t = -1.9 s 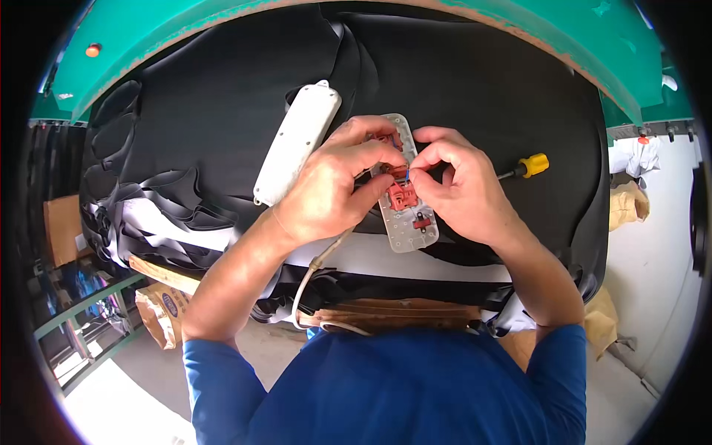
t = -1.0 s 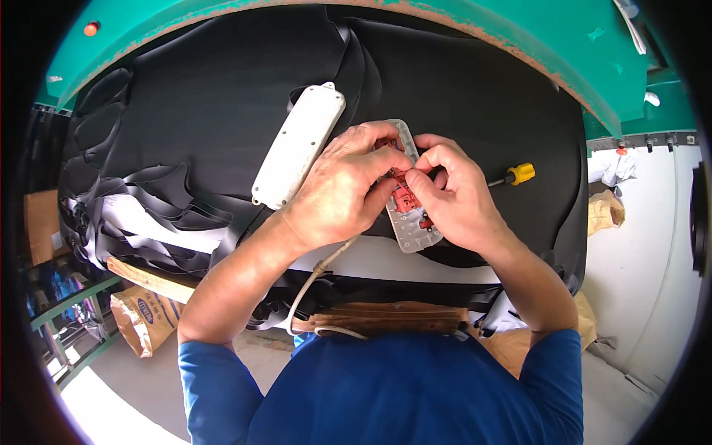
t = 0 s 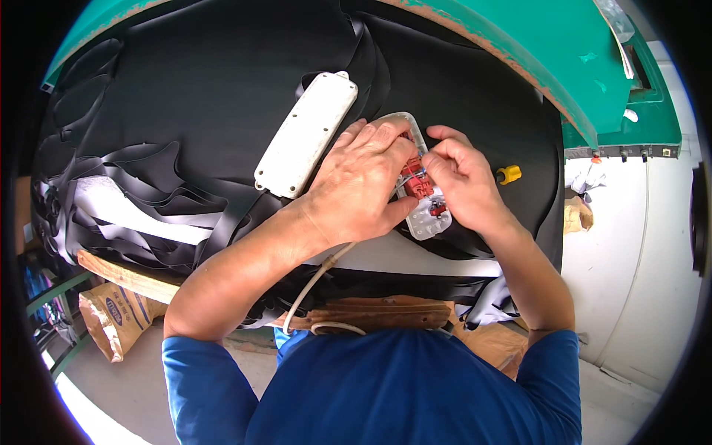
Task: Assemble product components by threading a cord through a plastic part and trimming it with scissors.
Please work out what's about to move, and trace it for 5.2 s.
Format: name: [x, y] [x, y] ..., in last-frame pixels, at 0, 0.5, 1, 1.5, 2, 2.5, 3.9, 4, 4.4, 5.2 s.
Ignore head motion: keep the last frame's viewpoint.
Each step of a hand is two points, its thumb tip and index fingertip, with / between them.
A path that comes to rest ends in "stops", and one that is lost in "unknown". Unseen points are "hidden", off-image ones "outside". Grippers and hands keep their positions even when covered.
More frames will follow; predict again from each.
white power cord: [327, 265] [325, 265] [326, 263] [328, 265] [298, 268] [297, 293] [340, 257] [328, 250] [283, 241] [233, 252]
open power strip with red sockets: [415, 178] [413, 181] [413, 180] [412, 178] [400, 171] [408, 174] stops
bunch of black sheet offcuts: [384, 281] [384, 281] [384, 281] [384, 281] [384, 281] [384, 281] [384, 281] [384, 281] [358, 272] [359, 274]
left hand: [405, 195]/[410, 158] [399, 193]/[409, 158] [402, 193]/[409, 156] [398, 199]/[415, 148] [365, 196]/[360, 187] [374, 202]/[382, 191] [326, 293]/[336, 286] [319, 287]/[329, 272] [286, 268]/[295, 254] [260, 296]/[257, 292]
right hand: [425, 159]/[428, 166] [425, 173]/[431, 172] [433, 174]/[439, 173] [432, 167]/[432, 163] [424, 182]/[428, 157] [405, 204]/[402, 173] [457, 240]/[477, 195] [434, 281]/[438, 262] [413, 286]/[417, 276] [430, 292]/[434, 282]

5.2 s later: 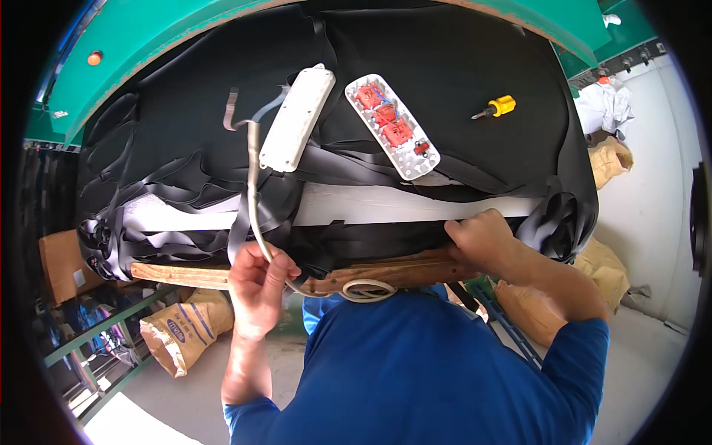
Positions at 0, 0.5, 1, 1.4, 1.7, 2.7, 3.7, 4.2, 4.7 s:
white power cord: [255, 222] [319, 238] [239, 212] [268, 235] [177, 316] [173, 300] [168, 209] [160, 214] [166, 207]
flat metal blade: hidden hidden hidden hidden hidden [203, 266] hidden hidden [174, 221]
bunch of black sheet offcuts: [384, 238] [393, 217] [361, 207] [319, 231] [224, 229] [172, 224] [206, 218] [194, 225] [194, 225]
left hand: [281, 258]/[279, 256] [332, 278]/[301, 248] [262, 234]/[243, 223] [296, 265]/[272, 253] [192, 323]/[211, 314] [184, 311]/[198, 304] [168, 214]/[186, 201] [160, 225]/[171, 206] [168, 224]/[178, 206]
right hand: [459, 247]/[461, 236] [475, 205]/[474, 183] [467, 193]/[472, 175] [451, 211]/[444, 161] [231, 256]/[208, 242] [201, 219]/[188, 200] [242, 255]/[244, 251] [243, 240]/[247, 239] [199, 215]/[206, 209]

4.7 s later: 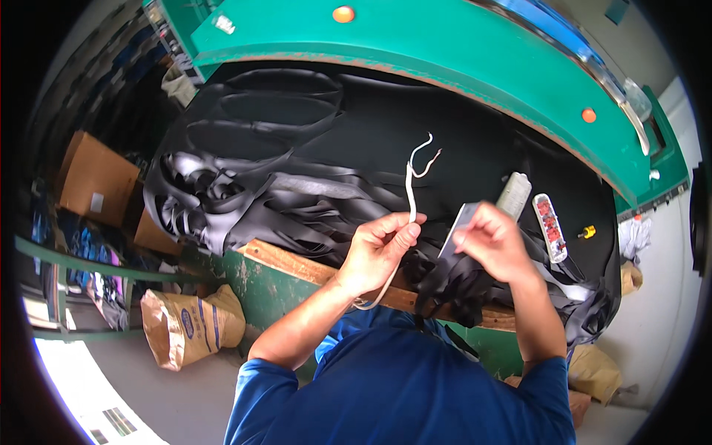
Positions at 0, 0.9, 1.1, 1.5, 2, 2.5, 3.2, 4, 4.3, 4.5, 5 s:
white power cord: [413, 214] [435, 218] [428, 213] [420, 211] [417, 211] [419, 214] [421, 214] [435, 205] [445, 214] [446, 212] [449, 223]
flat metal blade: [457, 231] [464, 164] [460, 163] [438, 171] [434, 172] [430, 174] [431, 169] [442, 175] [449, 174] [452, 175] [456, 183]
left hand: [417, 230]/[422, 220] [441, 167]/[438, 178] [438, 161]/[433, 171] [436, 160]/[424, 162] [432, 160]/[419, 161] [432, 158]/[422, 161] [436, 150]/[423, 157] [438, 160]/[426, 171] [437, 173]/[430, 179] [443, 178]/[435, 183] [451, 212]/[443, 208]
right hand: [455, 236]/[467, 235] [460, 188]/[473, 173] [457, 190]/[469, 175] [438, 200]/[448, 179] unknown

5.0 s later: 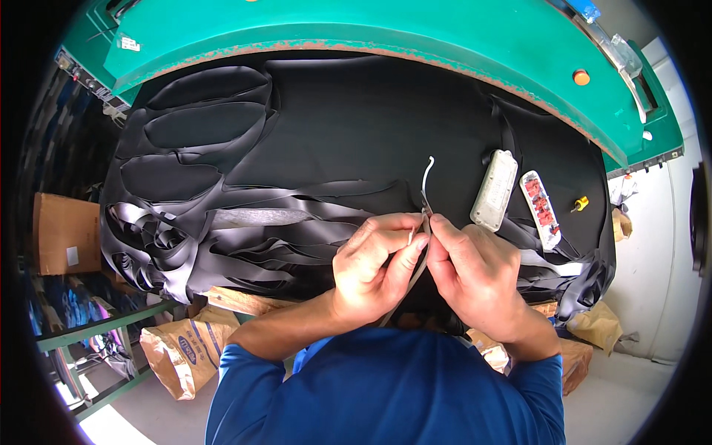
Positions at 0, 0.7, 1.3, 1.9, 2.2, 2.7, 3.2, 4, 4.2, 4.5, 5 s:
white power cord: [424, 256] [430, 249] [401, 253] [433, 249] [436, 253] [422, 252] [419, 257] [419, 248] [420, 250] [427, 254] [436, 260]
flat metal blade: [428, 214] [469, 181] [415, 248] [374, 292] stops
left hand: [425, 240]/[414, 239] [404, 217]/[399, 216] [369, 190]/[361, 191] [425, 204]/[417, 196] [427, 212]/[417, 207] [400, 214]/[389, 214] [424, 230]/[421, 211] [416, 202]/[417, 211] [411, 202]/[414, 207] [412, 209]/[413, 214] [426, 218]/[422, 227]
right hand: [441, 240]/[439, 219] [480, 211]/[478, 194] [388, 308]/[387, 303] [443, 206]/[435, 201] [439, 206]/[439, 204] [450, 228]/[463, 218] [450, 221]/[465, 212] [425, 209]/[427, 213] [423, 215]/[427, 218] [431, 215]/[426, 220] [437, 222]/[433, 227]

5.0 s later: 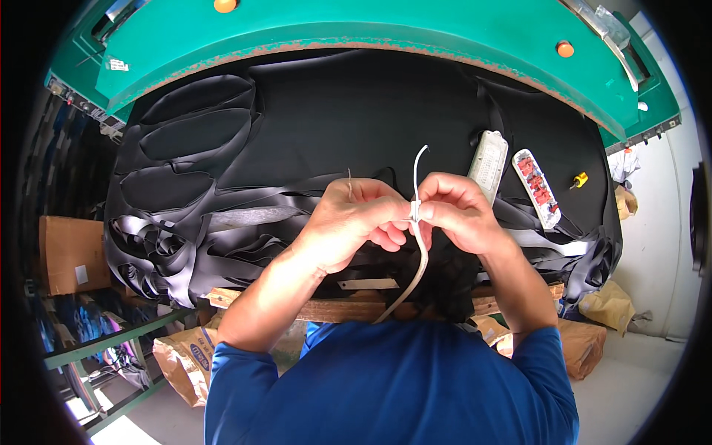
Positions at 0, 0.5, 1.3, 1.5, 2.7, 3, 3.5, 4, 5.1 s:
white power cord: [423, 245] [423, 251] [403, 242] [396, 246] [393, 252] [392, 256] [401, 261] [387, 256] [391, 254]
left hand: [407, 202]/[407, 212] [414, 217]/[408, 225] [369, 207]/[375, 216] [345, 214]/[353, 220] [400, 196]/[404, 201] [397, 201]/[401, 203] [402, 219]/[405, 207] [389, 212]/[393, 200] [392, 215]/[395, 222]
right hand: [421, 207]/[418, 212] [419, 223]/[424, 232] [438, 210]/[434, 219] [445, 218]/[441, 228] [441, 240]/[443, 239] [445, 241]/[445, 239] [434, 219]/[425, 212] [417, 221]/[405, 222] [412, 218]/[410, 219]

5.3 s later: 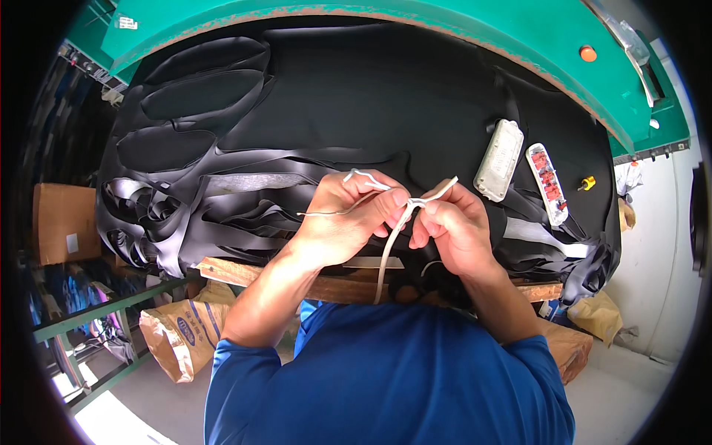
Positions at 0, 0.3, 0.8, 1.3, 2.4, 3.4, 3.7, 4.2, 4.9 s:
white power cord: [395, 233] [406, 236] [387, 232] [386, 242] [389, 243] [385, 243] [389, 241] [388, 239] [395, 241]
left hand: [403, 194]/[406, 200] [419, 198]/[423, 204] [396, 198]/[402, 204] [379, 209]/[386, 208] [391, 190]/[384, 204] [390, 199]/[391, 206] [388, 201]/[396, 195] [407, 193]/[404, 194] [395, 208]/[393, 218]
right hand: [431, 202]/[428, 208] [429, 182]/[430, 209] [430, 221]/[429, 250] [427, 255]/[435, 269] [432, 202]/[415, 219] [413, 208]/[396, 210] [414, 212]/[396, 208] [407, 201]/[402, 215] [405, 214]/[408, 229]

